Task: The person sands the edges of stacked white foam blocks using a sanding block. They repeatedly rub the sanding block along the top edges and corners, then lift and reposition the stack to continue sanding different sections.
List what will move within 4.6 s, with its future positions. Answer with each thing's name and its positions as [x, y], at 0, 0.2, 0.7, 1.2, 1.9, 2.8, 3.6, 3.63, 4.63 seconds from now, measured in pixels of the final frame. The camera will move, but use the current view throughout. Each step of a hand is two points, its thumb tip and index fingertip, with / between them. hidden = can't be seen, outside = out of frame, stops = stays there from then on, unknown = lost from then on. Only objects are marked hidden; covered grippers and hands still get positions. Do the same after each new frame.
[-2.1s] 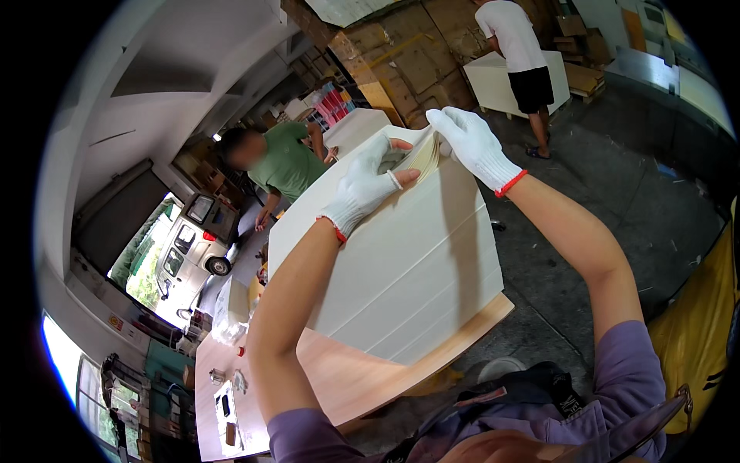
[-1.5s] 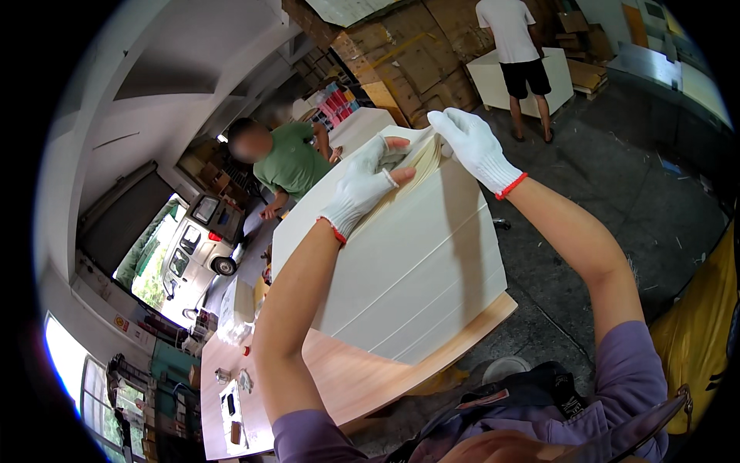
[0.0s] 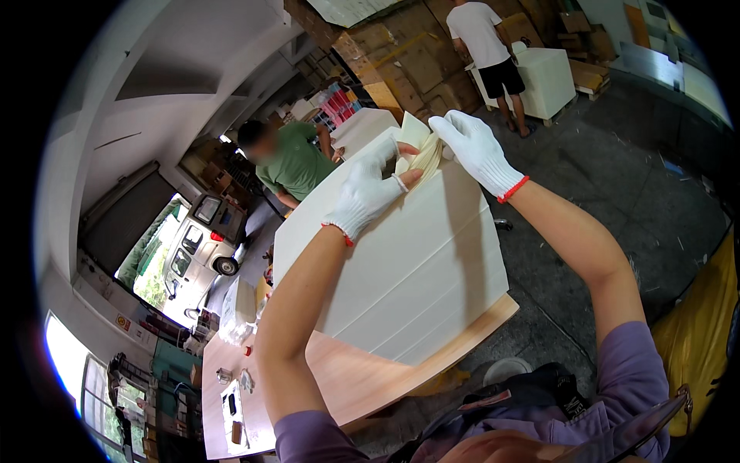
right hand: [433, 119]/[449, 140] [434, 119]/[450, 140] [433, 122]/[450, 142] [434, 118]/[451, 139] [439, 142]/[456, 139] [436, 120]/[453, 140] stops

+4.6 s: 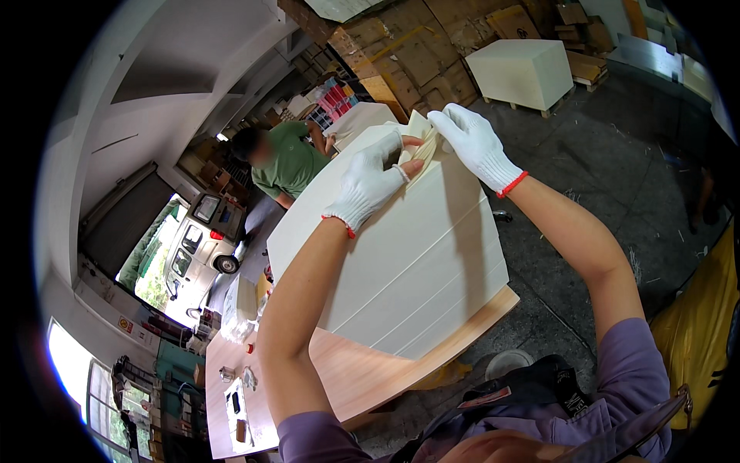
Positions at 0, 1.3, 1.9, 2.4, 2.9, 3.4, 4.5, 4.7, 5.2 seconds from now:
left hand: [420, 166]/[414, 149] [405, 165]/[408, 144] [414, 165]/[409, 148] [413, 163]/[407, 145] [415, 169]/[410, 150] [411, 162]/[414, 148] [415, 173]/[421, 142] [410, 172]/[414, 141] [414, 162]/[412, 147]
right hand: [431, 115]/[448, 133] [438, 146]/[461, 149] [427, 113]/[440, 133] [431, 113]/[446, 134] [431, 114]/[446, 133] [429, 117]/[449, 135] [434, 114]/[449, 132] [445, 121]/[467, 135] [432, 142]/[451, 137]

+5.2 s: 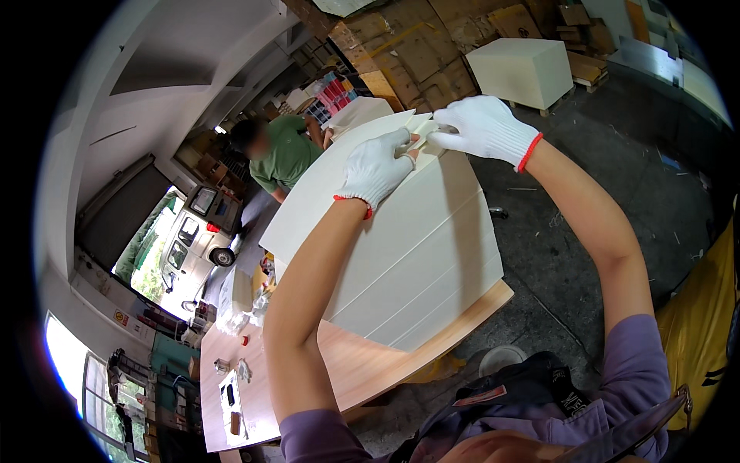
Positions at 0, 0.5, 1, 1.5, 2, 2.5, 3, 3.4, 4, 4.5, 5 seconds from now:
batch of white sheets: [335, 176] [337, 174] [335, 175] [335, 174] [337, 173] [337, 174] [338, 173] [332, 175] [332, 191] [349, 195] [384, 224]
left hand: [413, 154]/[412, 139] [418, 158]/[410, 142] [411, 149]/[407, 134] [415, 155]/[413, 138] [420, 158]/[416, 140] [412, 149]/[418, 132] [422, 161]/[420, 141] [406, 159]/[405, 119] [390, 270]/[393, 257] [389, 269]/[384, 244] [301, 281]/[329, 271]
right hand: [431, 134]/[450, 130] [430, 110]/[443, 127] [431, 110]/[445, 128] [433, 109]/[444, 126] [432, 112]/[444, 127] [431, 112]/[448, 129] [432, 113]/[447, 129] [444, 82]/[433, 93] [384, 139]/[379, 144] [422, 139]/[415, 138] [516, 140]/[498, 141]

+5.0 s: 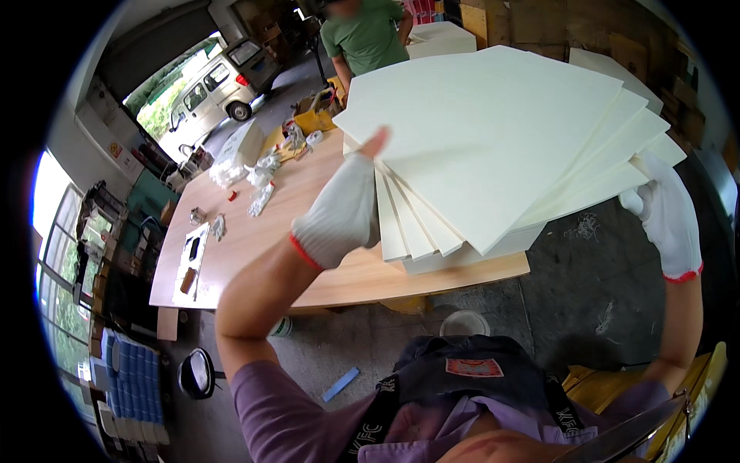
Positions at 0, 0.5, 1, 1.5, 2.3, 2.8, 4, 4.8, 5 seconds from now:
batch of white sheets: [491, 139] [412, 140] [273, 223] [319, 258] [349, 260] stops
batch of white sheets: hidden hidden [462, 99] [462, 99] [462, 99] [444, 83] stops
left hand: [390, 143]/[428, 150] [333, 213]/[342, 195] [302, 284]/[299, 275] [327, 289]/[333, 286] [500, 63]/[502, 46] [543, 105]/[532, 93] [553, 95]/[557, 80] [557, 101]/[555, 89] [561, 109]/[555, 93]
right hand: [653, 158]/[632, 145] [595, 96]/[565, 84] [459, 98]/[446, 65] [558, 166]/[543, 136] [620, 102]/[612, 114] [574, 93]/[590, 102] [590, 77]/[586, 100] stops

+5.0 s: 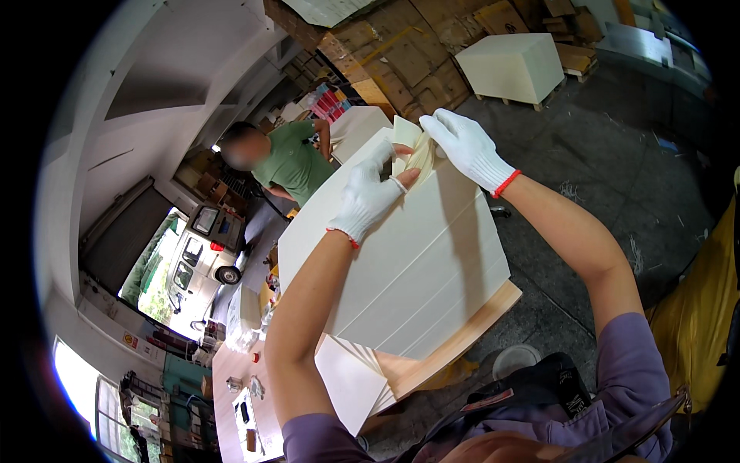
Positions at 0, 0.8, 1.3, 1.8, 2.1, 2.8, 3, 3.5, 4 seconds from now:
left hand: [416, 172]/[408, 158] [418, 174]/[408, 156] [406, 170]/[407, 137] [409, 155]/[404, 130] [420, 166]/[410, 144] [401, 166]/[413, 155] [412, 168]/[410, 156] [407, 163]/[409, 150] [423, 172]/[414, 153]

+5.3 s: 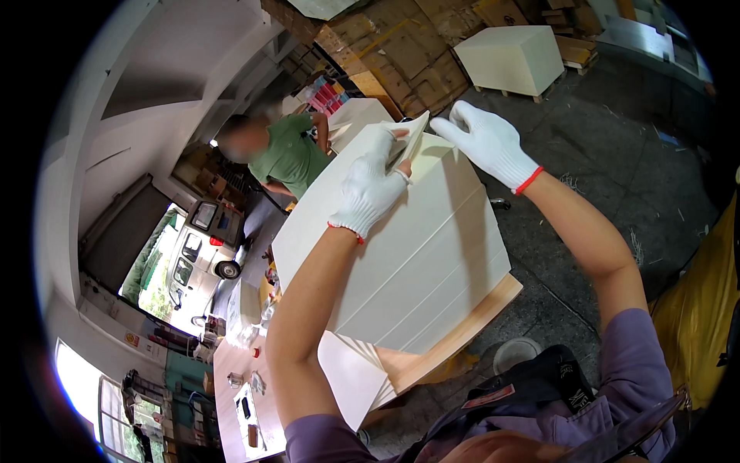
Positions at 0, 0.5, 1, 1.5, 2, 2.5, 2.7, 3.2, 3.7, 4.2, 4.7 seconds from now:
right hand: [433, 126]/[456, 133] [428, 140]/[448, 131] [429, 116]/[440, 128] [429, 117]/[442, 132] [431, 117]/[442, 129] [430, 118]/[445, 131] [431, 118]/[446, 133] [431, 118]/[447, 133] [443, 129]/[462, 139] [426, 141]/[441, 132] [432, 116]/[443, 132]

